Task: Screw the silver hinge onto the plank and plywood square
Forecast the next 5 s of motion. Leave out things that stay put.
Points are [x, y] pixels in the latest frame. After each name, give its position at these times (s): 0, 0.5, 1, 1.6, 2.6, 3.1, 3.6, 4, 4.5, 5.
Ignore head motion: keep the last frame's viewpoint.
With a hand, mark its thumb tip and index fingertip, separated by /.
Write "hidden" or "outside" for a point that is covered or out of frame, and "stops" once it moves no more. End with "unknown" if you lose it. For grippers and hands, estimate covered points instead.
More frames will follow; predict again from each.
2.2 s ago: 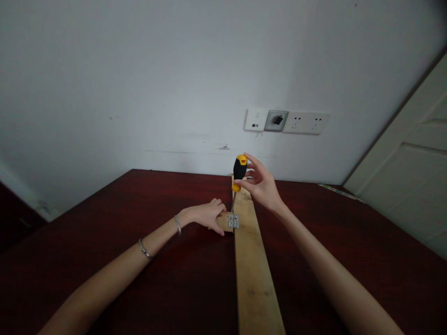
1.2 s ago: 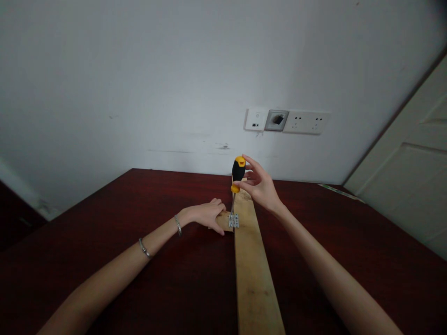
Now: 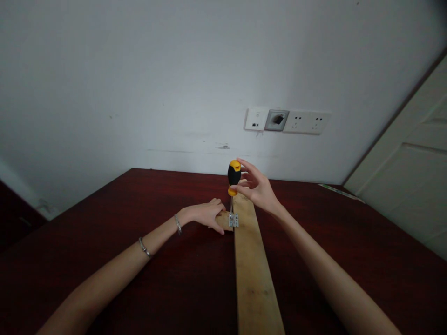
right hand: [233, 188]/[236, 159] [234, 187]/[237, 159] [238, 182]/[244, 155] [236, 185]/[239, 157] [233, 175]/[233, 162] [236, 172]/[231, 161] [238, 171]/[232, 161] [234, 175]/[232, 166] [233, 178]/[229, 165] [231, 182]/[230, 165]

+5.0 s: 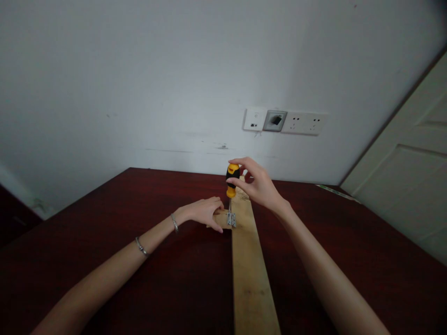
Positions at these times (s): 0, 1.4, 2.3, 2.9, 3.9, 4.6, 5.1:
yellow and black screwdriver: [232, 184] [234, 184] [235, 183] [233, 184] [234, 184] [236, 182] [242, 176]
right hand: [228, 182]/[227, 165] [231, 184]/[227, 165] [232, 185]/[228, 166] [234, 185]/[227, 159] [228, 187]/[228, 164] [229, 184]/[233, 161] [238, 180]/[244, 154]

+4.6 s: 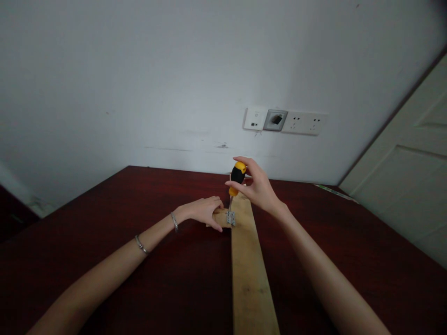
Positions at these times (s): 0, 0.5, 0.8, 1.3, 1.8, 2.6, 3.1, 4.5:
right hand: [229, 183]/[233, 160] [239, 179]/[245, 153] [241, 182]/[248, 156] [233, 187]/[238, 159] [231, 189]/[235, 161] [232, 190]/[234, 162] [231, 192]/[231, 170] [235, 179]/[231, 166]

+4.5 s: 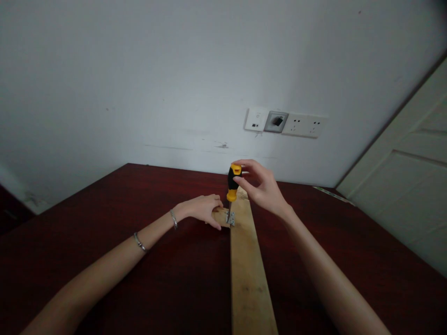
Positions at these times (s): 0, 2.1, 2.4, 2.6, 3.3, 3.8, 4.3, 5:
right hand: [236, 179]/[232, 166] [232, 185]/[224, 166] [226, 185]/[227, 164] [227, 184]/[228, 164] [227, 184]/[228, 165] [228, 184]/[228, 166] [237, 175]/[244, 151] [236, 177]/[238, 155]

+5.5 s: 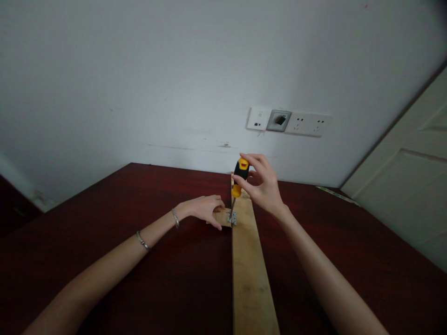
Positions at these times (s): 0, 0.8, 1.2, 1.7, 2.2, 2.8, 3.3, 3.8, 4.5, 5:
left hand: [222, 232]/[224, 212] [222, 232]/[224, 212] [222, 232]/[224, 212] [222, 232]/[224, 212] [222, 230]/[233, 212] [222, 229]/[234, 218] [223, 230]/[233, 221] [223, 232]/[231, 216] [224, 230]/[230, 206] [224, 230]/[229, 207]

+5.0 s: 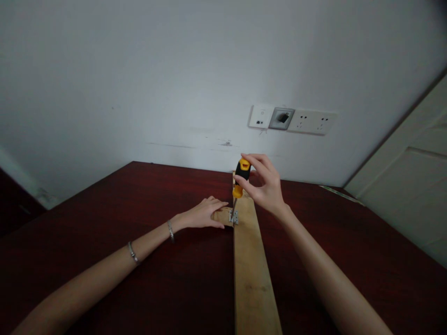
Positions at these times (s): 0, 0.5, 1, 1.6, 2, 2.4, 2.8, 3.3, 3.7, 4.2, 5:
left hand: [225, 229]/[231, 206] [225, 229]/[231, 206] [224, 229]/[231, 206] [224, 228]/[231, 206] [224, 229]/[230, 207] [224, 229]/[228, 203] [224, 228]/[228, 204] [224, 227]/[227, 203] [224, 227]/[228, 202] [224, 226]/[229, 202] [224, 226]/[231, 219]
right hand: [238, 177]/[239, 156] [237, 178]/[238, 156] [236, 179]/[237, 157] [238, 178]/[237, 157] [235, 180]/[235, 162] [242, 177]/[236, 161] [242, 176]/[235, 161] [240, 177]/[236, 162] [238, 179]/[235, 163] [234, 186]/[233, 162] [240, 182]/[233, 163]

